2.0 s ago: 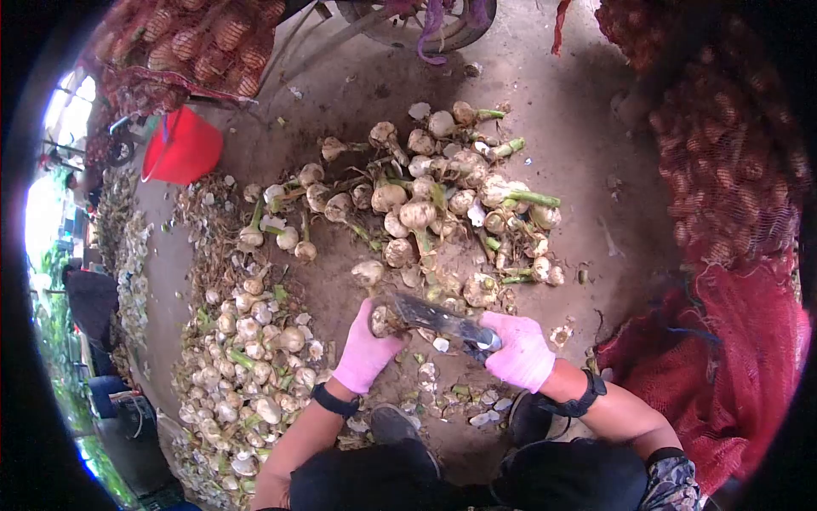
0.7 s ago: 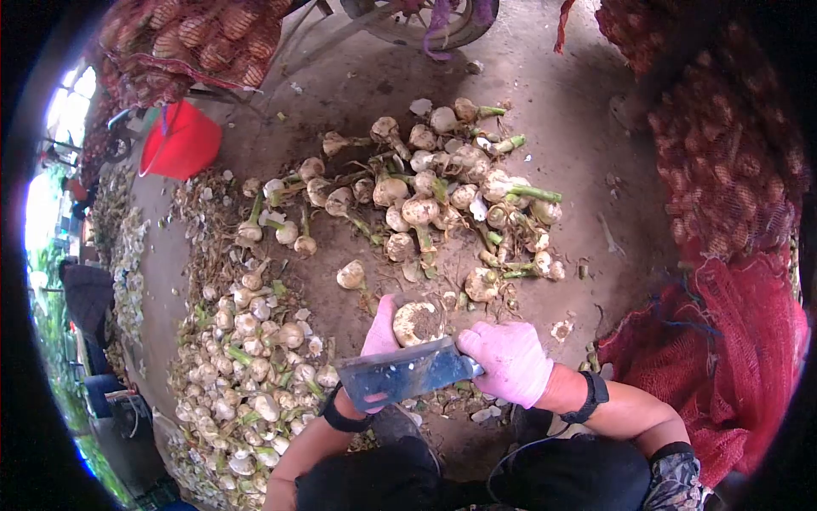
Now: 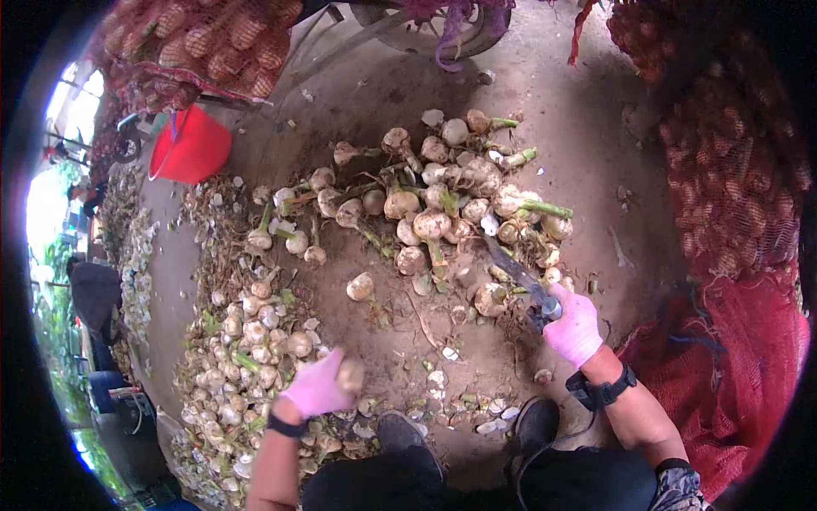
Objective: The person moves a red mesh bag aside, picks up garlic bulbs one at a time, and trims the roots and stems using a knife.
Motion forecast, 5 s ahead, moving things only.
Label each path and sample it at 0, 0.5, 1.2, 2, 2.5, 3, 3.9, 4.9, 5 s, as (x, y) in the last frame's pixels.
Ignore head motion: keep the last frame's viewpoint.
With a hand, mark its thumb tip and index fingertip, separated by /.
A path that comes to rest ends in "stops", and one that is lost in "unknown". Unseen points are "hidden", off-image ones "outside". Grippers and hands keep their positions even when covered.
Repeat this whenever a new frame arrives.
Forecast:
steel cleaver knife: (521, 278) (520, 282) (423, 373) (490, 301) (451, 341) (522, 263) (431, 354) (477, 331) (459, 352)
garlic bulb: (411, 259) (419, 265) (442, 331) (419, 316) (414, 315) (363, 381) hidden hidden hidden
garlic bulb with stem: (431, 224) (431, 224) (431, 224) (431, 224) (431, 224) (431, 224) (442, 309) (406, 302) (403, 301)
left hand: (359, 387)/(350, 358) (415, 285)/(414, 252) (463, 351)/(441, 306) (451, 334)/(424, 301) (406, 321)/(423, 315) (415, 296)/(398, 255) (463, 354)/(436, 280) (431, 330)/(411, 279) (401, 312)/(415, 291)
right hand: (543, 313)/(545, 303) (535, 319)/(540, 310) (491, 380)/(485, 361) (518, 332)/(521, 318) (505, 335)/(501, 322) (541, 304)/(542, 293) (497, 365)/(492, 344) (520, 347)/(515, 329) (512, 357)/(507, 341)

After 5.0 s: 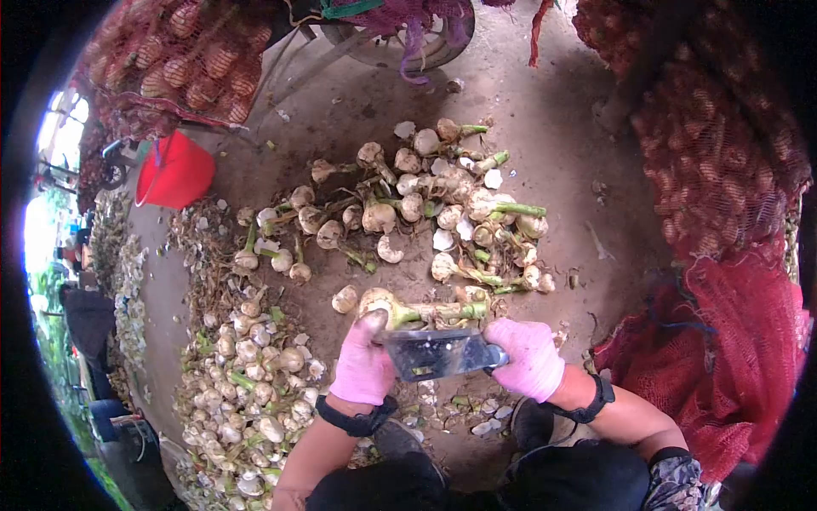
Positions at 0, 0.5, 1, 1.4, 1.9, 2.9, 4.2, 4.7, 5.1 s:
steel cleaver knife: (440, 354) (514, 266) (525, 266) (457, 313) (462, 315) (427, 370) (429, 330) (434, 366) (498, 277)
garlic bulb with stem: (380, 308) (380, 338) hidden hidden hidden hidden hidden hidden hidden
garlic bulb with stem: (443, 267) (443, 267) (427, 289) (414, 306) (401, 323) (431, 331) (395, 380) hidden hidden
garlic bulb: (389, 249) (389, 249) (389, 249) (389, 249) (389, 249) (389, 249) (422, 294) (438, 320) (437, 321)
left hand: (379, 318)/(393, 298) (367, 339)/(387, 326) (444, 290)/(449, 250) (433, 321)/(425, 294) (422, 345)/(406, 302) (403, 304)/(447, 322) (432, 326)/(411, 278) (455, 335)/(426, 300) (452, 350)/(431, 301)
right hand: (493, 355)/(486, 340) (533, 300)/(530, 288) (528, 303)/(537, 292) (497, 333)/(500, 320) (508, 342)/(500, 327) (483, 360)/(475, 339) (494, 338)/(486, 321) (495, 356)/(488, 335) (535, 300)/(536, 289)

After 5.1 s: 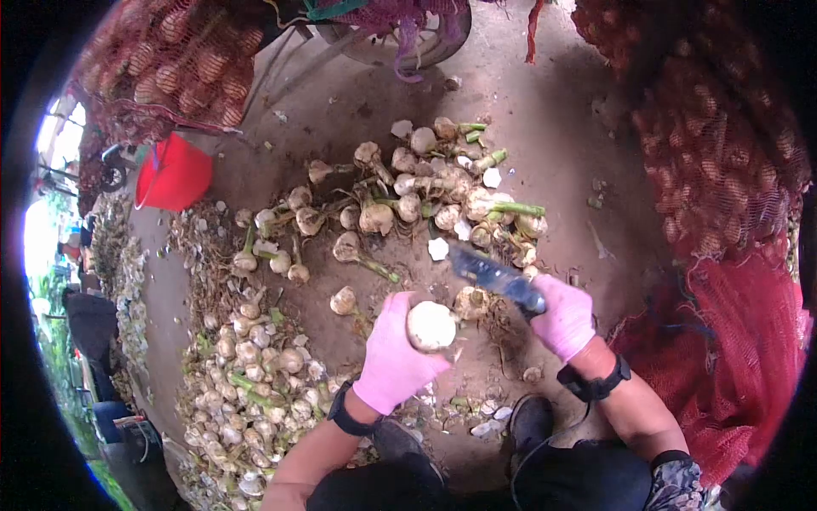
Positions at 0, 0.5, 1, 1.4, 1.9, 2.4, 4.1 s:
steel cleaver knife: (495, 278) (448, 332) (538, 245) (567, 250) (586, 248) (612, 254) (421, 348)
garlic bulb: (431, 326) (404, 307) (348, 370) hidden hidden hidden hidden
garlic bulb with green stem: (480, 204) (480, 204) (480, 204) (492, 204) (383, 272) (360, 290) (360, 290)
left hand: (448, 353)/(426, 305) (391, 299)/(424, 300) (360, 379)/(351, 349) (507, 226)/(508, 186) (404, 284)/(413, 262) (549, 296)/(560, 271) (409, 280)/(429, 286)
right hand: (533, 301)/(534, 291) (500, 340)/(496, 327) (556, 290)/(554, 273) (562, 287)/(567, 280) (574, 285)/(586, 285) (590, 287)/(598, 289) (489, 336)/(477, 316)

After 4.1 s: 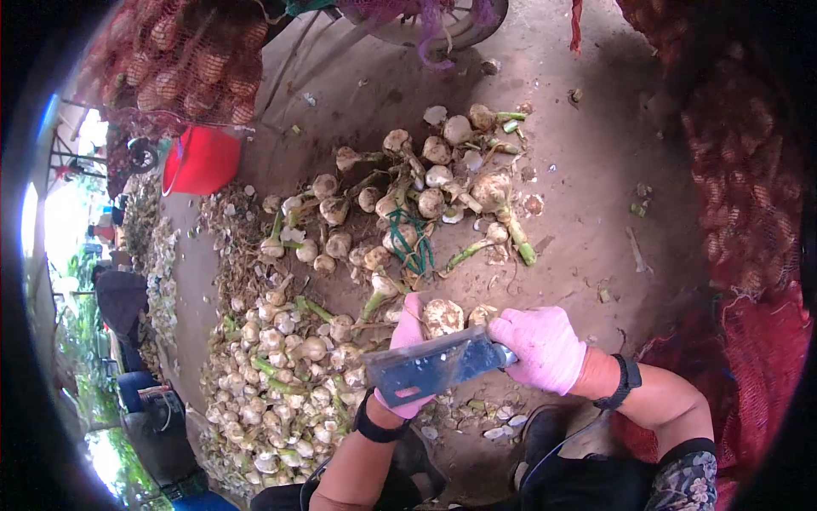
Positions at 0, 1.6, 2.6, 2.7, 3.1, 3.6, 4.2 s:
steel cleaver knife: (437, 364) (517, 258) (523, 287) (509, 301) (499, 304) (451, 380) (541, 256)
garlic bulb: (442, 318) (413, 389) hidden hidden hidden hidden hidden
garlic bulb: hidden hidden (441, 359) (442, 344) (439, 320) (464, 330) (418, 387)
left hand: (426, 300)/(450, 303) (406, 340)/(380, 323) (469, 377)/(446, 331) (471, 367)/(449, 321) (463, 344)/(420, 296) (469, 330)/(456, 310) (395, 375)/(373, 344)
right hand: (508, 358)/(498, 338) (541, 298)/(544, 287) (555, 320)/(558, 311) (550, 330)/(548, 318) (545, 336)/(543, 321) (517, 363)/(510, 345) (572, 290)/(574, 276)

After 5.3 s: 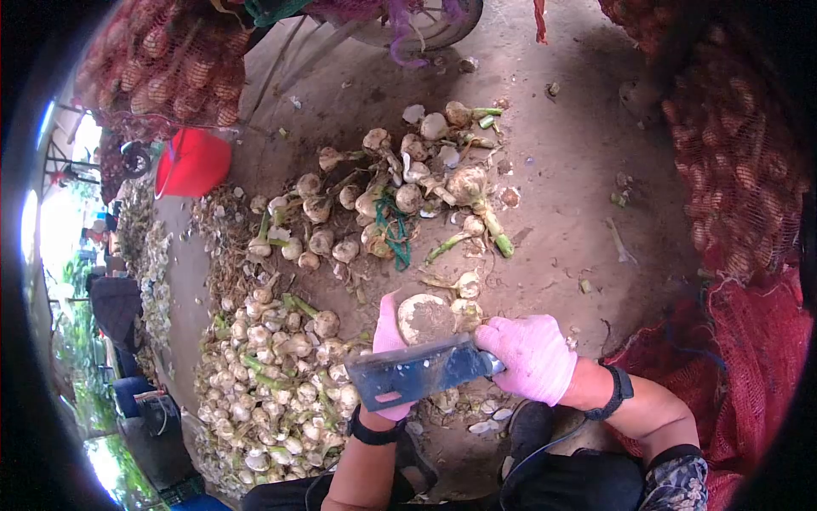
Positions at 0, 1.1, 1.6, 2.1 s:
steel cleaver knife: (421, 370) (477, 306) (452, 337) (536, 241)
garlic bulb with green stem: (425, 319) (410, 318) (411, 315) (396, 376)
left hand: (440, 331)/(414, 285) (427, 322)/(412, 297) (393, 320)/(416, 312) (346, 330)/(346, 314)
right hand: (496, 364)/(487, 347) (525, 324)/(519, 308) (508, 322)/(502, 306) (548, 284)/(553, 274)

